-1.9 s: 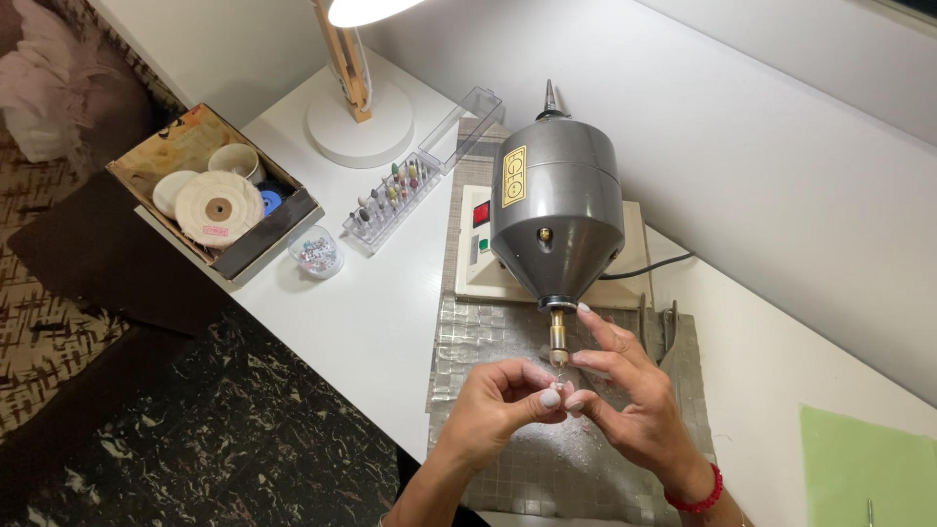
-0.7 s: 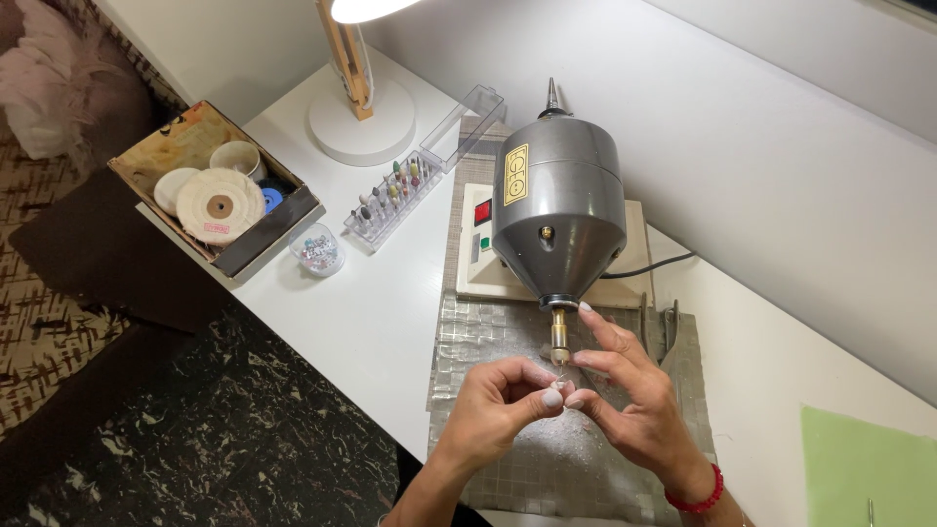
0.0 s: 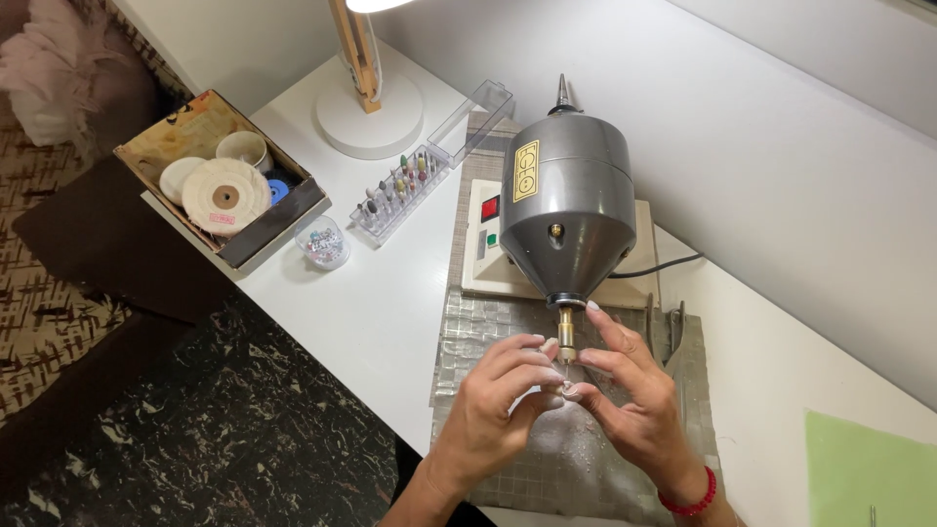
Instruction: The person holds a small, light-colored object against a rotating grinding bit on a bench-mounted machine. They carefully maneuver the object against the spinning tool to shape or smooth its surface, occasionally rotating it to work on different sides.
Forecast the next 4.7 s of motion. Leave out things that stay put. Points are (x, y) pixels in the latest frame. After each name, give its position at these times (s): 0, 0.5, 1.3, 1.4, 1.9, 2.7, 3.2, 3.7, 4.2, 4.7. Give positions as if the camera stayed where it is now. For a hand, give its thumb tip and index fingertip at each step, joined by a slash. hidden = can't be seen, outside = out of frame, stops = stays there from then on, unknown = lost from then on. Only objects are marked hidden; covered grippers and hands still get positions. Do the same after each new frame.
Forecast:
small pink and white partial denture: (565, 386) (567, 385) (559, 391) (558, 394) (548, 397) (547, 386) (573, 408) (579, 388) stops
left hand: (563, 396)/(562, 380) (560, 394)/(561, 382) (549, 402)/(553, 380) (545, 400)/(552, 378) (533, 401)/(535, 370) (528, 385)/(533, 374) (555, 415)/(566, 402) (563, 389)/(580, 387) (559, 385)/(574, 381) (560, 389)/(575, 392)
right hand: (573, 389)/(580, 363) (577, 385)/(579, 362) (571, 391)/(569, 389) (574, 389)/(571, 389) (570, 394)/(578, 402) (566, 400)/(574, 398) (590, 415)/(584, 411) (603, 399)/(592, 375) (601, 397)/(595, 378) (600, 401)/(591, 390)

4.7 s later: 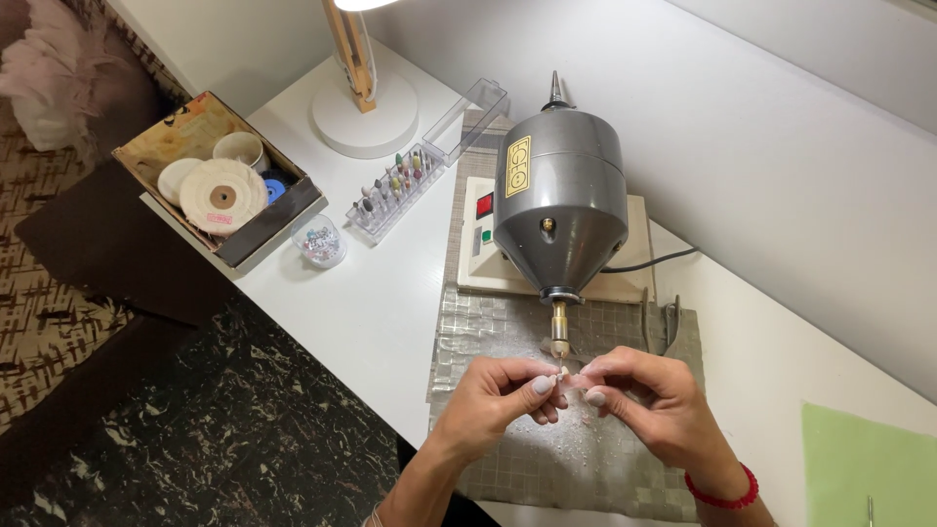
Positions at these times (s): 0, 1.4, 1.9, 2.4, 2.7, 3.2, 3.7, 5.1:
right hand: (592, 392)/(584, 382) (596, 393)/(589, 374) (594, 397)/(587, 380) (590, 398)/(584, 383) (585, 403)/(586, 389) (577, 385)/(570, 381) (575, 374)/(567, 369) (574, 376)/(566, 373)

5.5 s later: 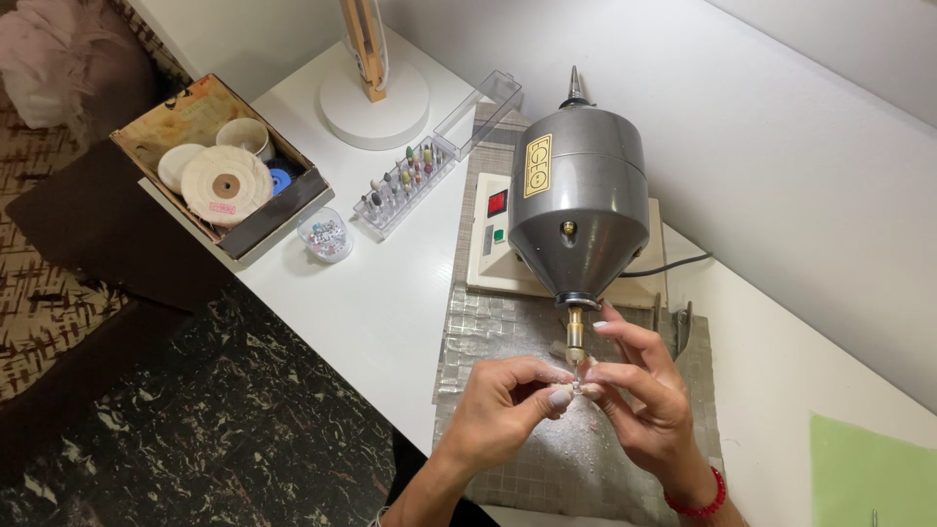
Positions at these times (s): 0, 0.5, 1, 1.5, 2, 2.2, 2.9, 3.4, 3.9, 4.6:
small pink and white partial denture: (575, 388) (577, 388) (580, 388) (581, 388) (577, 389) (573, 388) (564, 395) (553, 398) (559, 402) (566, 410)
left hand: (571, 392)/(574, 386) (572, 390)/(577, 389) (573, 389)/(578, 389) (573, 390)/(577, 388) (569, 390)/(574, 388) (568, 389)/(573, 387) (551, 390)/(534, 387) (561, 400)/(554, 388) (562, 412)/(570, 386) (567, 430)/(572, 414)
right hand: (594, 387)/(585, 381) (594, 386)/(588, 383) (595, 388)/(589, 386) (595, 390)/(589, 389) (591, 391)/(583, 390) (586, 392)/(578, 388) (584, 390)/(591, 398) (573, 415)/(574, 401) (587, 402)/(580, 393) (587, 401)/(590, 417)

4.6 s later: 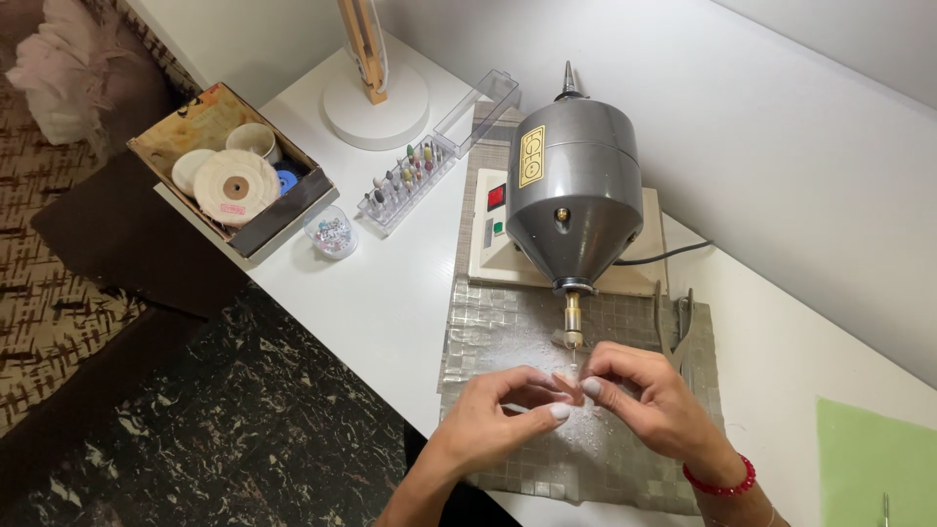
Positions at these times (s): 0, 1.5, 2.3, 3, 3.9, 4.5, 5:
small pink and white partial denture: (565, 391) (561, 370) (566, 364) stops
left hand: (566, 410)/(572, 396) (554, 363)/(570, 351) (560, 365)/(566, 363) (563, 368)/(569, 362) (570, 367)/(570, 367) (560, 368)/(565, 372) (570, 367)/(567, 370)
right hand: (585, 381)/(589, 398) (581, 364)/(594, 329) (580, 365)/(595, 308) (587, 364)/(597, 313) stops

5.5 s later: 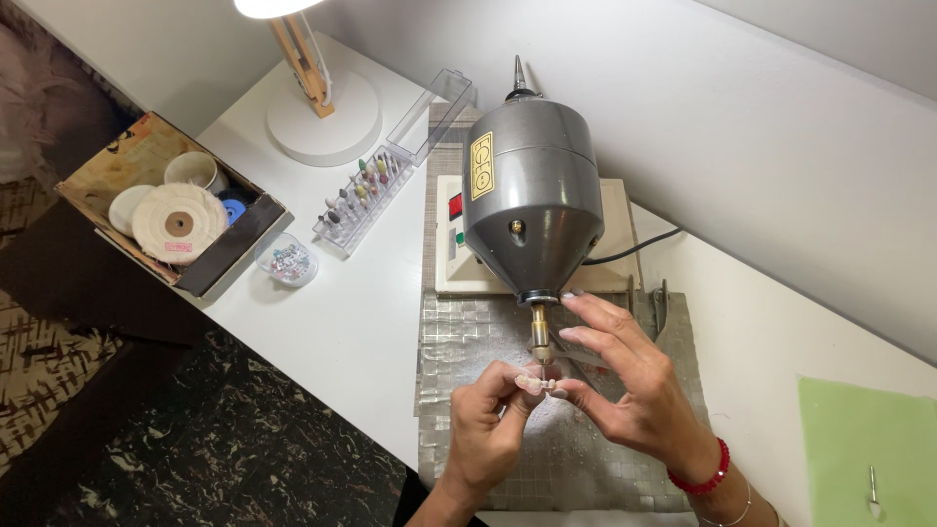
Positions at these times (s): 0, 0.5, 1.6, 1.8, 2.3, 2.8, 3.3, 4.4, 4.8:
left hand: (541, 389)/(537, 393) (540, 386)/(539, 394) (533, 384)/(535, 389) (537, 386)/(541, 387) (544, 389)/(546, 391) (540, 388)/(543, 390) (536, 386)/(542, 389) (539, 405)/(541, 398) (514, 389)/(529, 388)
right hand: (560, 386)/(562, 335) (561, 384)/(562, 337) (556, 385)/(561, 342) (559, 387)/(563, 344) (564, 384)/(566, 347) (563, 385)/(565, 347) (558, 385)/(561, 347) (554, 399)/(562, 371) (536, 415)/(533, 410)

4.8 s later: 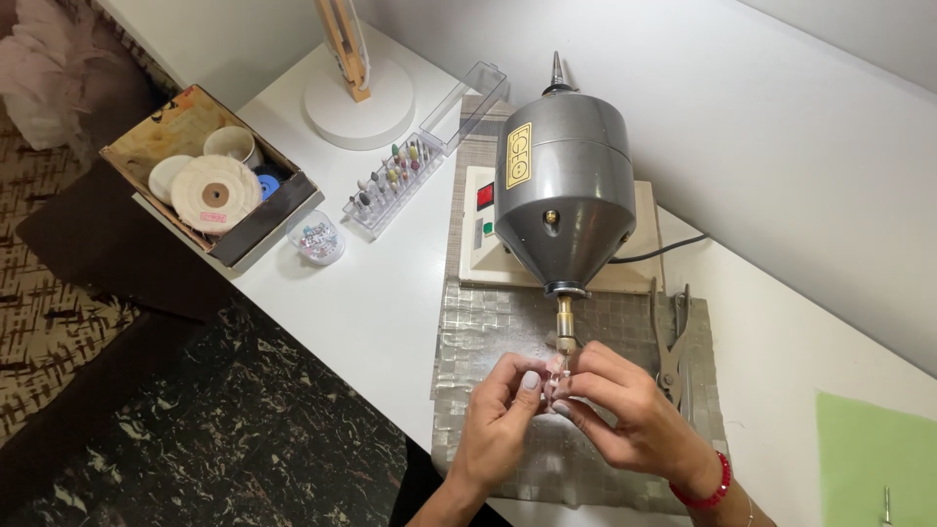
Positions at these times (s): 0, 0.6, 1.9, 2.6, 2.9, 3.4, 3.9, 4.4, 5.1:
left hand: (537, 377)/(551, 377) (566, 399)/(567, 377) (563, 382)/(563, 394) (566, 384)/(570, 383) (570, 387)/(573, 386) (565, 385)/(571, 376) (566, 387)/(571, 373) (569, 385)/(575, 374) (562, 387)/(567, 370)
right hand: (560, 402)/(557, 397) (568, 388)/(570, 383) (573, 402)/(586, 323) (575, 396)/(585, 326) (580, 395)/(585, 326) (575, 391)/(584, 329) (577, 390)/(582, 329) (583, 388)/(583, 330) (575, 386)/(582, 334)

